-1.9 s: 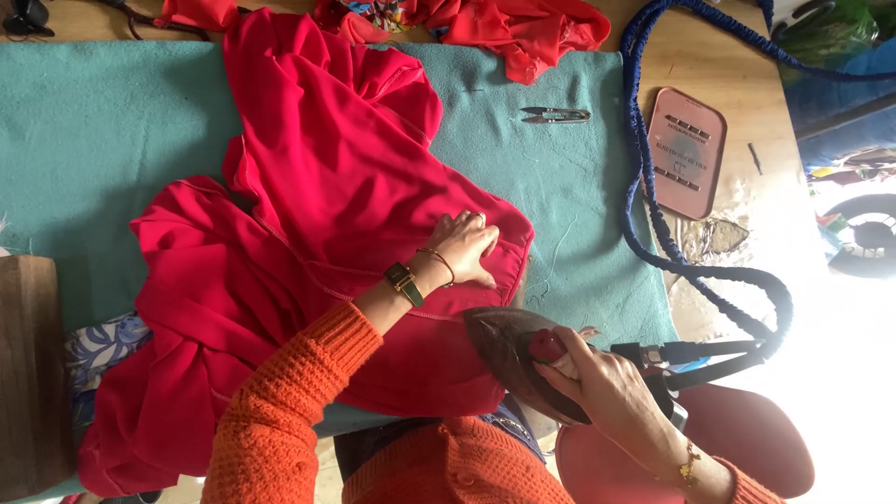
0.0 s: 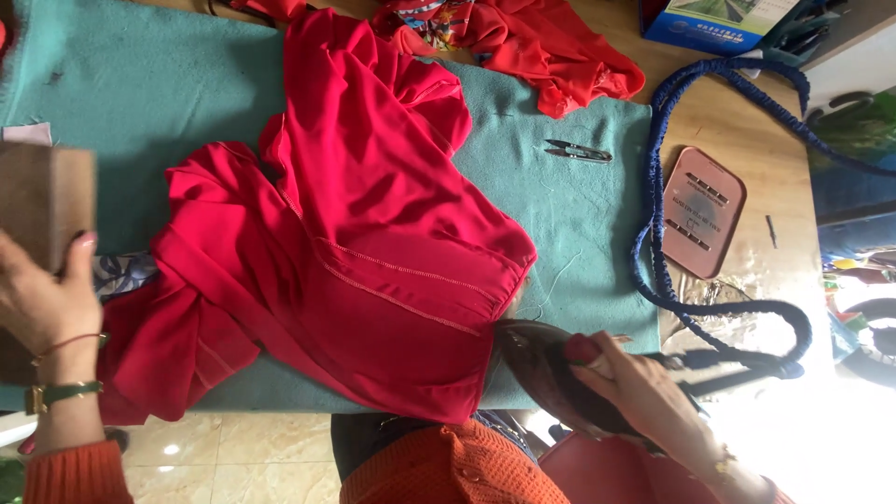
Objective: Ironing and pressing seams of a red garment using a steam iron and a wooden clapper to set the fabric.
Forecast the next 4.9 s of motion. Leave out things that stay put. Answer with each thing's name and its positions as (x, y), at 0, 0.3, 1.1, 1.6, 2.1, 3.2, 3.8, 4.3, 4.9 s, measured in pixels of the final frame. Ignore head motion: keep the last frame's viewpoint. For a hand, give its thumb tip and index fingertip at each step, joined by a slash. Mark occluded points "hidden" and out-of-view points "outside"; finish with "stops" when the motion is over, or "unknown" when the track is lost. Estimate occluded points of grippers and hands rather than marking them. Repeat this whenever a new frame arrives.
red garment: (357, 252) (357, 252) (357, 252) (357, 252) (318, 260) (344, 293) (376, 293) (355, 302) (361, 290)
steam iron with blue hose: (581, 375) (620, 348) (617, 268) stops
wooden clapper block: (42, 252) (380, 303) (349, 270) (2, 269) (4, 279) stops
left hand: (105, 236)/outside (420, 336)/(431, 272) (383, 297)/(386, 239) (60, 258)/outside (214, 282)/(202, 267) (527, 410)/(525, 417) (321, 326)/(282, 309) (341, 339)/(313, 312) (462, 393)/(450, 342)
right hand: (576, 373)/(589, 354) (616, 321)/(618, 311) (609, 259)/(643, 222) (512, 331)/(497, 320) (502, 330)/(499, 303) (567, 329)/(551, 324) (592, 318)/(576, 309) (592, 328)/(579, 327) (517, 288)/(516, 255)

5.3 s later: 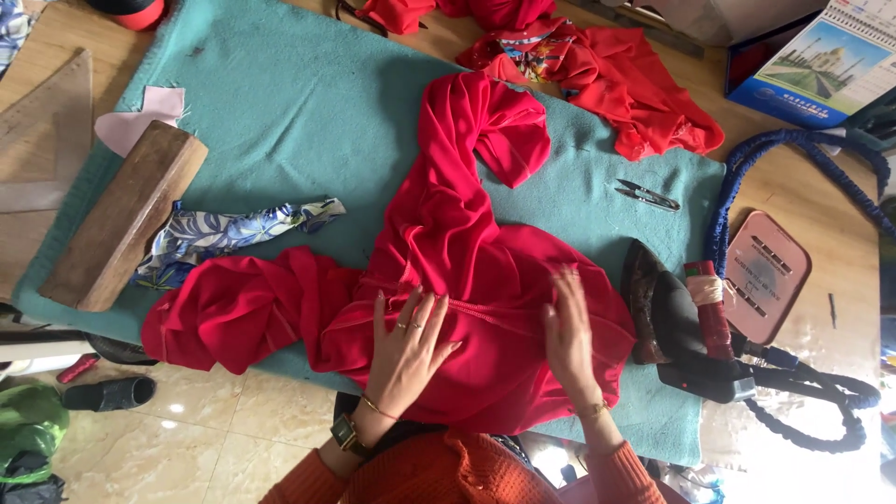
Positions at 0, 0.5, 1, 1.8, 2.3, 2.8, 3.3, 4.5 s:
red garment: (455, 287) (453, 289) (448, 289) (449, 288) (448, 284) (438, 286) (436, 287) (418, 274)
steam iron with blue hose: (678, 318) (678, 318) (678, 318) (679, 318) (596, 369) (534, 359) (562, 368) (494, 340)
left hand: (460, 341)/(444, 295) (449, 338)/(437, 289) (495, 362)/(493, 317) (514, 366)/(506, 319) (502, 362)/(489, 315) (438, 337)/(425, 290) (435, 340)/(425, 295) (378, 305)/(379, 278)
right hand: (552, 305)/(555, 276) (560, 315)/(570, 276) (547, 366)/(558, 326) (683, 287)/(717, 260) (596, 375)/(606, 339) (522, 367)/(542, 326) (553, 373)/(576, 347) (475, 336)/(501, 308)

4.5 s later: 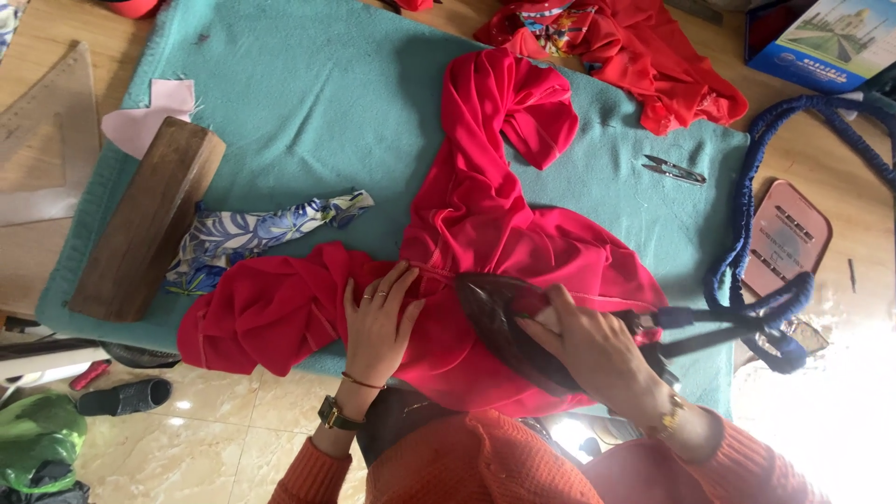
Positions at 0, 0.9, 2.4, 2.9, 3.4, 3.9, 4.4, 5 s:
red garment: (455, 266) (466, 282) (486, 262) (486, 262) (486, 262) (486, 262) (472, 274) (487, 282)
steam iron with blue hose: (539, 329) (624, 366) (756, 350) (706, 242) (715, 241) (707, 241) stops
wooden clapper block: (147, 220) (147, 220) hidden (534, 315) (523, 304) (334, 165) stops
left hand: (419, 301)/(416, 272) (400, 294)/(411, 273) unknown
right hand: (526, 327)/(548, 297) (621, 370)/(641, 341) (759, 305)/(762, 305) (711, 205)/(726, 197) (697, 253)/(733, 215) (654, 344)/(676, 328) (658, 348)/(660, 337) (709, 314)/(706, 314)

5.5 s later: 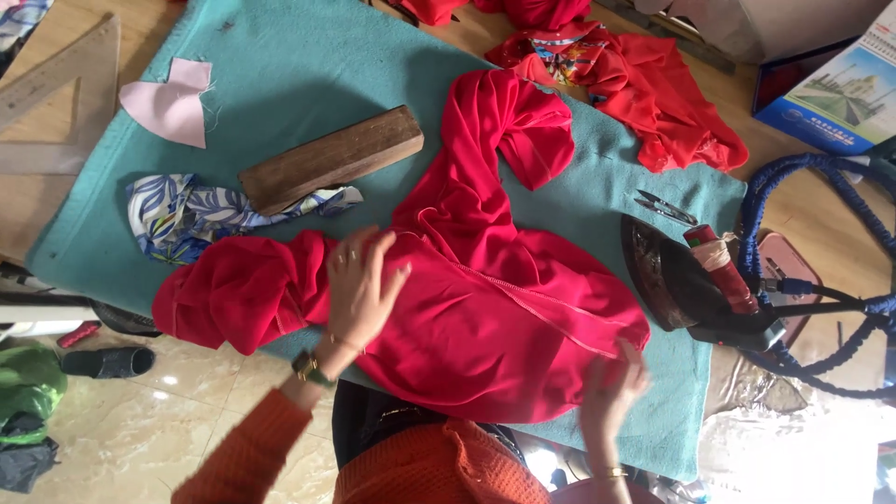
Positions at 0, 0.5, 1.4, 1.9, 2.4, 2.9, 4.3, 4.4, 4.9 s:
red garment: (455, 280) (452, 275) (438, 278) (427, 259) (424, 263) (424, 263) (438, 268) (424, 273) (423, 274)
steam iron with blue hose: (689, 280) (689, 280) (661, 322) (473, 327) (500, 345) (471, 331) (714, 311) (710, 304) (704, 306)
left hand: (406, 264)/(393, 236) (419, 282)/(415, 234) (431, 344)/(424, 298) (376, 311)/(364, 275) (237, 338)/(210, 314) (320, 272)/(305, 247) (180, 257)/(185, 267) (173, 248)/(169, 255) (397, 273)/(375, 258)
right hand: (599, 358)/(614, 338) (559, 364)/(572, 321) (670, 293)/(669, 282) (431, 323)/(458, 280) (472, 340)/(501, 318) (435, 330)/(471, 308) (718, 271)/(725, 272) (714, 265)/(723, 267) (571, 325)/(567, 312)

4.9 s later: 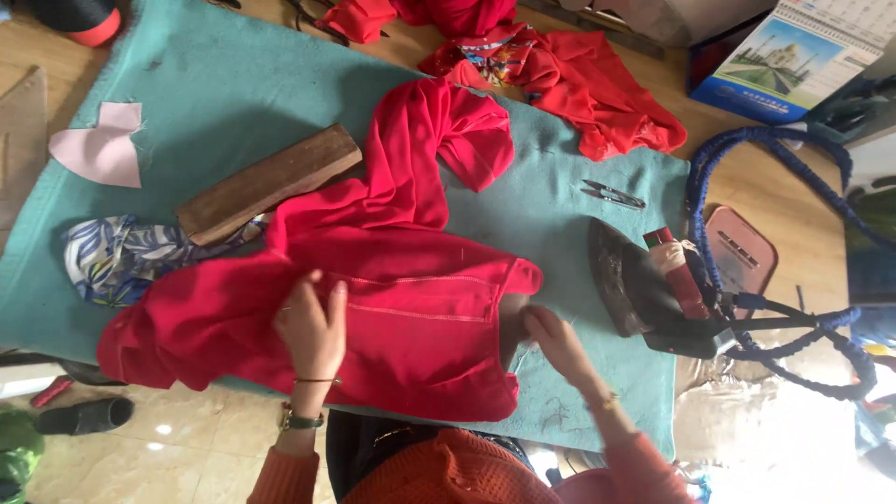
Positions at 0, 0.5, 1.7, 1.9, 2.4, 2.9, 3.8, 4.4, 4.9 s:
red garment: (371, 287) (384, 290) (386, 270) (390, 276) (383, 281) (399, 278) (395, 248) stops
brown pressing cushion: (514, 322) (519, 366) (507, 344) (507, 344) (507, 344) (507, 344) (403, 358) (370, 333) (370, 333)
left hand: (342, 289)/(320, 276) (343, 299)/(329, 281) (463, 369)/(459, 362) (476, 369)/(474, 341) (481, 305)/(467, 264) (408, 237)/(395, 210) (377, 278)/(374, 272) (476, 333)/(473, 285) (469, 340)/(453, 273)
right hand: (529, 320)/(526, 308) (530, 343)/(533, 314) (589, 313)/(588, 322) (545, 284)/(552, 271) (557, 281)/(553, 262) (500, 251)/(492, 227) (471, 427)/(469, 368) (545, 279)/(528, 251) (555, 273)/(556, 243)

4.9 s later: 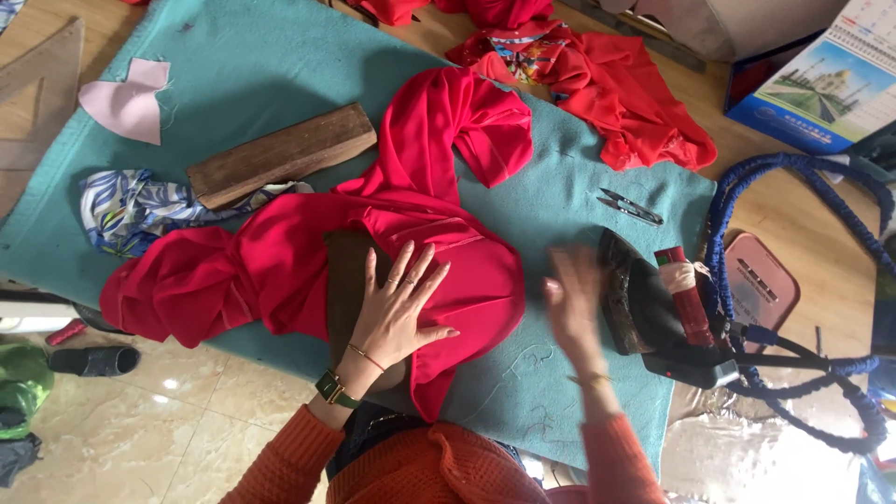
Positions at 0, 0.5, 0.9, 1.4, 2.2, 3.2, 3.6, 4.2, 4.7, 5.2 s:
steam iron with blue hose: (658, 304) (649, 306) (578, 308) (526, 316) (475, 329) (550, 327) (463, 323) (472, 332) (526, 351) (624, 385)
wooden clapper block: (281, 155) (281, 155) (281, 155) (281, 155) (281, 155) (281, 155) (281, 155) (287, 152) (287, 151) (290, 135)
left hand: (456, 334)/(449, 264) (432, 339)/(424, 281) (430, 341)/(420, 279) (428, 339)/(419, 276) (388, 236)/(383, 233) (381, 233)/(377, 230) (356, 206)/(356, 196) (306, 177)/(284, 128) (309, 169)/(283, 127) (309, 163)/(265, 115)
right hand: (554, 279)/(560, 248) (656, 280)/(665, 281) (573, 299)/(593, 280) (522, 331)/(542, 304) (466, 345)/(490, 318) (549, 337)/(568, 316) (434, 339)/(462, 304) (456, 376)/(478, 331) (516, 393)/(535, 359) (616, 391)/(634, 367)

